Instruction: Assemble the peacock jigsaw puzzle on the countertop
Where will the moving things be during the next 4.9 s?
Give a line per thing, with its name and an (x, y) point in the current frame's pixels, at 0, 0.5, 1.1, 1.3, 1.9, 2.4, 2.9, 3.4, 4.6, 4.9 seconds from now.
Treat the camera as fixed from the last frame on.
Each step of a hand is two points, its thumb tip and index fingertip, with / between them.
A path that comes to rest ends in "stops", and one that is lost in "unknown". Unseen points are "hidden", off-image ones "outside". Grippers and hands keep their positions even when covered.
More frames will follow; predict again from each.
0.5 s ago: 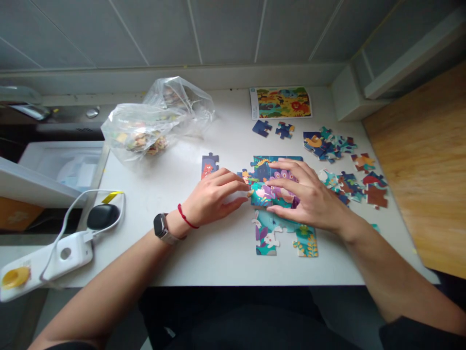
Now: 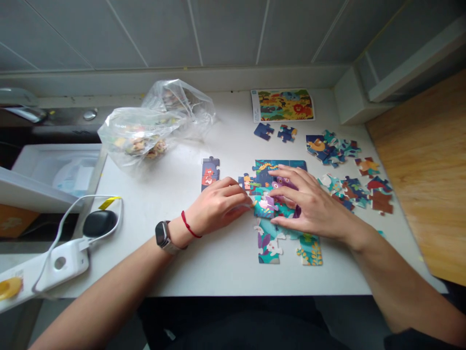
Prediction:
teal puzzle piece with pink and yellow flower: hidden hidden hidden (251, 208) (255, 215) (253, 220) (245, 248) (243, 247) stops
left hand: (249, 206)/(250, 206) (251, 209)/(251, 206) (248, 209)/(248, 209) (246, 208)/(247, 208) (256, 223)/(261, 210) (252, 231)/(259, 213) (245, 261)/(255, 255) (243, 259)/(260, 254) (257, 288)/(265, 260) (271, 303)/(265, 260)
right hand: (272, 218)/(269, 198) (273, 218)/(269, 197) (272, 222)/(265, 200) (272, 213)/(266, 195) (279, 192)/(270, 186) (275, 196)/(266, 186) stops

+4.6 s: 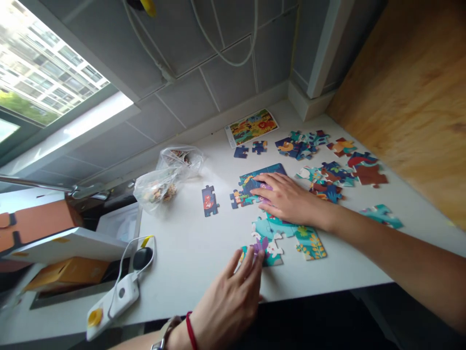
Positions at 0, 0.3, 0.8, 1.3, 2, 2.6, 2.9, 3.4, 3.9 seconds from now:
blue puzzle piece with orange curl: (285, 147) (285, 147) (285, 147) (289, 149) (257, 151) (247, 203) (246, 202) (252, 205) (231, 187)
left hand: (265, 292)/(267, 263) (280, 305)/(268, 263) (272, 320)/(282, 268) (297, 158)/(302, 139) (270, 162)/(269, 137) (241, 194)/(246, 192) (234, 191)/(244, 182) (252, 213)/(248, 190) (228, 192)/(225, 173)
right hand: (260, 203)/(251, 193) (259, 204)/(251, 193) (258, 205)/(251, 194) (255, 210)/(250, 195) (264, 191)/(252, 189) (252, 205)/(254, 207) (250, 197)/(257, 208) (250, 197)/(263, 208) (253, 206)/(250, 209)

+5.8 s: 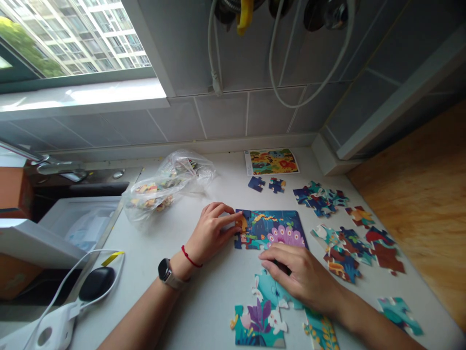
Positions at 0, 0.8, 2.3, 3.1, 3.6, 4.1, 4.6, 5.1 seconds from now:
blue puzzle piece with orange curl: (242, 222) (243, 221) (227, 222) (228, 224) (224, 236) (221, 226) stops
left hand: (241, 226)/(245, 216) (238, 224)/(246, 216) (220, 227)/(229, 220) (225, 233)/(231, 220) (225, 245)/(226, 222) (223, 234)/(225, 215) (224, 230)/(228, 214) (227, 234)/(221, 205)

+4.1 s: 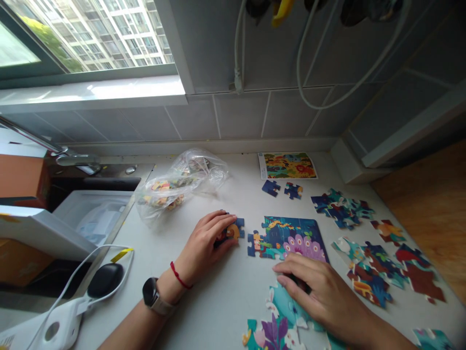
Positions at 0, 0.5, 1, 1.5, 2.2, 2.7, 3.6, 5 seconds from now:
left hand: (235, 239)/(239, 219) (237, 234)/(241, 217) (240, 239)/(235, 207) (224, 244)/(225, 210) (218, 254)/(221, 209) (222, 263)/(227, 214) (226, 248)/(230, 232) (227, 248)/(235, 243)
right hand: (280, 277)/(272, 275) (280, 277)/(272, 275) (279, 276)/(272, 275) (279, 277)/(272, 275) (277, 277)/(270, 273) (276, 275)/(270, 272) (297, 261)/(288, 258) (342, 225)/(348, 207)

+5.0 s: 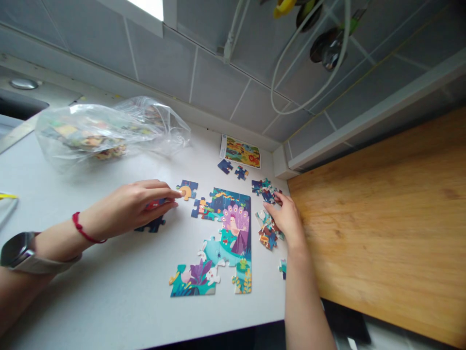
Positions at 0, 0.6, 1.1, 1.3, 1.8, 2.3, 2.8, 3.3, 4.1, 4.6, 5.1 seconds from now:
dark navy puzzle piece: (267, 195) (246, 195) (212, 215) (212, 213) (219, 211) (202, 225) (199, 225) (198, 226) stops
left hand: (173, 204)/(182, 202) (174, 202)/(183, 201) (192, 224)/(194, 223) (195, 221)/(194, 221) (214, 224)/(209, 215) (195, 218)/(191, 226) (194, 237)/(199, 220) (191, 241)/(202, 220) (194, 236)/(202, 220) (194, 228)/(200, 222) (192, 223)/(199, 222)
right hand: (265, 203)/(272, 193) (251, 202)/(252, 186) (217, 228)/(215, 208) (219, 227)/(219, 208) (220, 225)/(224, 204) (215, 229)/(208, 226) (218, 225)/(211, 224) (213, 229)/(208, 229) (254, 203)/(266, 187) (254, 194)/(260, 191) (254, 193)/(257, 194)

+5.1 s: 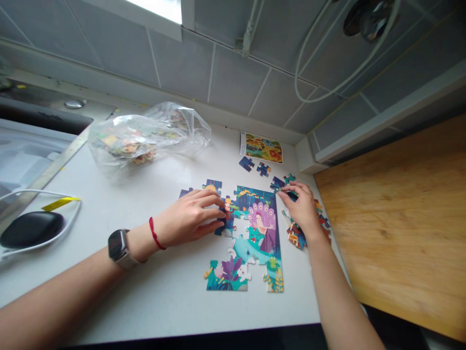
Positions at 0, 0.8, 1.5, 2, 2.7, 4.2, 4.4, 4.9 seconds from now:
blue puzzle piece with orange curl: (213, 187) (213, 187) (213, 187) (213, 187) (213, 191) (220, 205) stops
blue puzzle piece with teal leaf pattern: (277, 184) (248, 215) (250, 220) (253, 218) (255, 194) (244, 205) (247, 202) (250, 198)
left hand: (221, 221)/(227, 220) (225, 220)/(232, 217) (225, 232)/(229, 227) (224, 229)/(230, 226) (209, 194)/(216, 180) (214, 207)/(223, 202) (214, 209)/(222, 205) (215, 208)/(224, 199)
right hand: (279, 190)/(282, 191) (254, 221)/(248, 203) (251, 219)/(246, 207) (254, 214)/(264, 216) (264, 211)/(259, 195) (246, 227)/(240, 208) (251, 219)/(246, 201) (258, 211)/(254, 198)

